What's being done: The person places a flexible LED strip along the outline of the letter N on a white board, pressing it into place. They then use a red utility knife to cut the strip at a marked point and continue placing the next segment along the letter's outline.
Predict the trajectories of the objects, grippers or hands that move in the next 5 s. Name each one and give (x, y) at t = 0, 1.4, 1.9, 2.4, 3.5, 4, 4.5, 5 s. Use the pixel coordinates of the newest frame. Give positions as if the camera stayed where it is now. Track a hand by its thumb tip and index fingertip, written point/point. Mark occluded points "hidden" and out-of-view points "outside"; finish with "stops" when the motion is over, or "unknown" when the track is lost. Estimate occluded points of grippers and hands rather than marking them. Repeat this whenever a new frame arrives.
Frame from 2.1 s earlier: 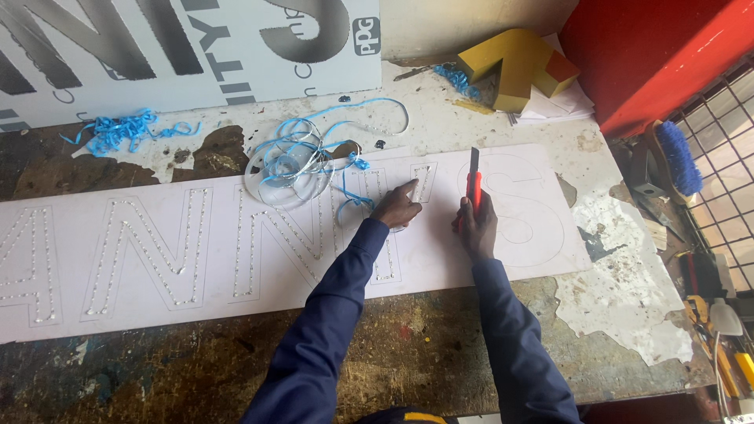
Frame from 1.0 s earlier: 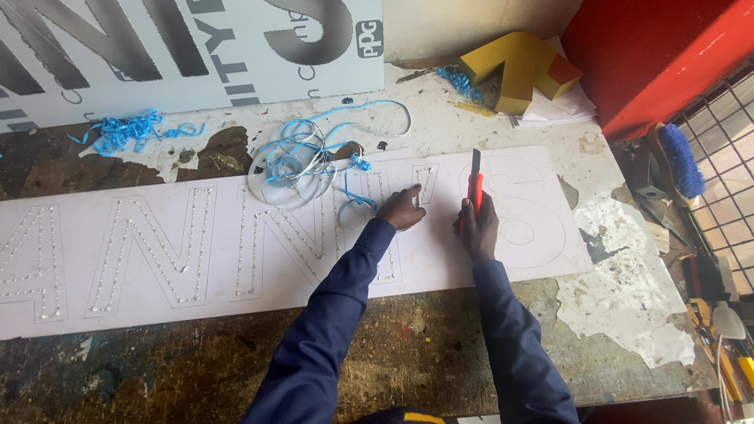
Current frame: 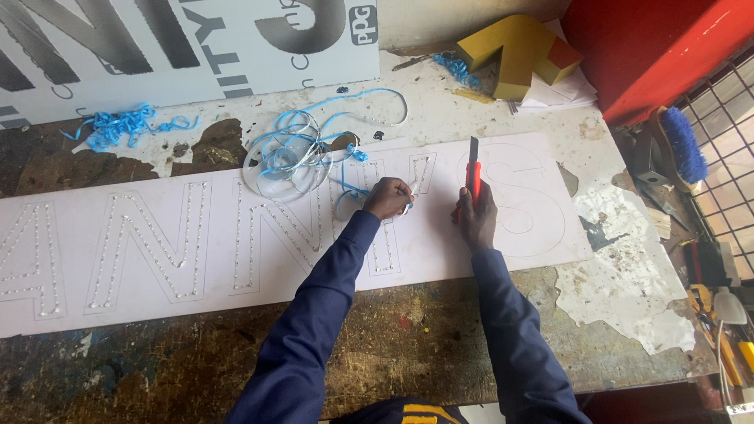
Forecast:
red utility knife: (472, 179) (474, 179) (473, 179) (475, 181) (475, 179) (474, 181) (464, 188) (441, 211)
left hand: (410, 200)/(411, 196) (421, 207)/(419, 185) (423, 211)/(421, 187) (422, 217)/(420, 193) (408, 188)/(414, 184) (419, 203)/(412, 202) (413, 199)/(412, 198) (411, 199)/(412, 197)
right hand: (465, 186)/(470, 181) (465, 188)/(471, 183) (464, 188)/(470, 182) (467, 188)/(472, 182) (467, 188)/(472, 183) (465, 189)/(472, 184) (456, 196)/(459, 188) (440, 226)/(443, 211)

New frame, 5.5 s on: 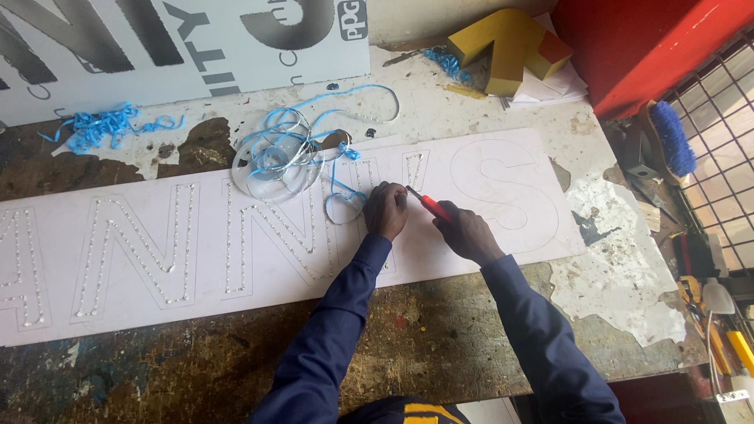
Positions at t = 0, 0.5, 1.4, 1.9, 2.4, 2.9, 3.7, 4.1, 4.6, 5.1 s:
red utility knife: (435, 208) (433, 211) (427, 208) (425, 209) (425, 209) (424, 211) (476, 204) (500, 191) (480, 186) (480, 186)
left hand: (402, 195)/(404, 195) (402, 195)/(404, 195) (402, 194)/(403, 196) (402, 194)/(404, 196) (402, 193)/(403, 197) (403, 195)/(403, 194) (410, 172)/(405, 168) (416, 183)/(409, 175) (410, 176)/(408, 172) (405, 169)/(407, 171)
right hand: (436, 222)/(438, 208) (434, 226)/(436, 212) (430, 224)/(433, 211) (427, 224)/(431, 212) (426, 224)/(430, 212) (425, 226)/(429, 218) (465, 219)/(476, 206) (488, 209)/(508, 189) (415, 199)/(421, 182) (420, 180)/(417, 180)

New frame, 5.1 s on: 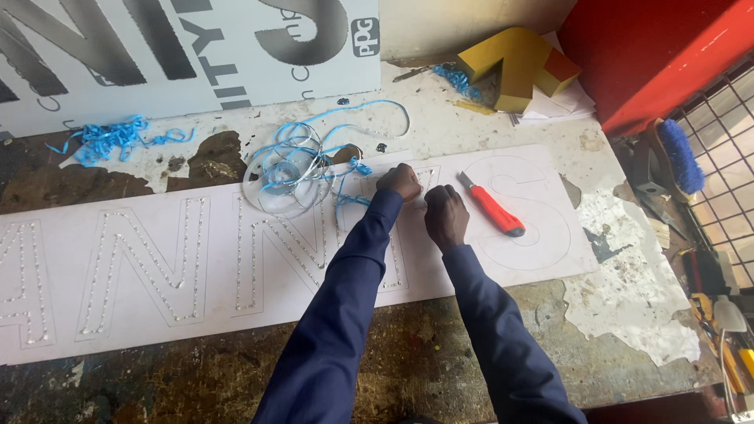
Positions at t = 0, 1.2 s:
right hand: (431, 199)/(429, 200) (428, 224)/(421, 216)

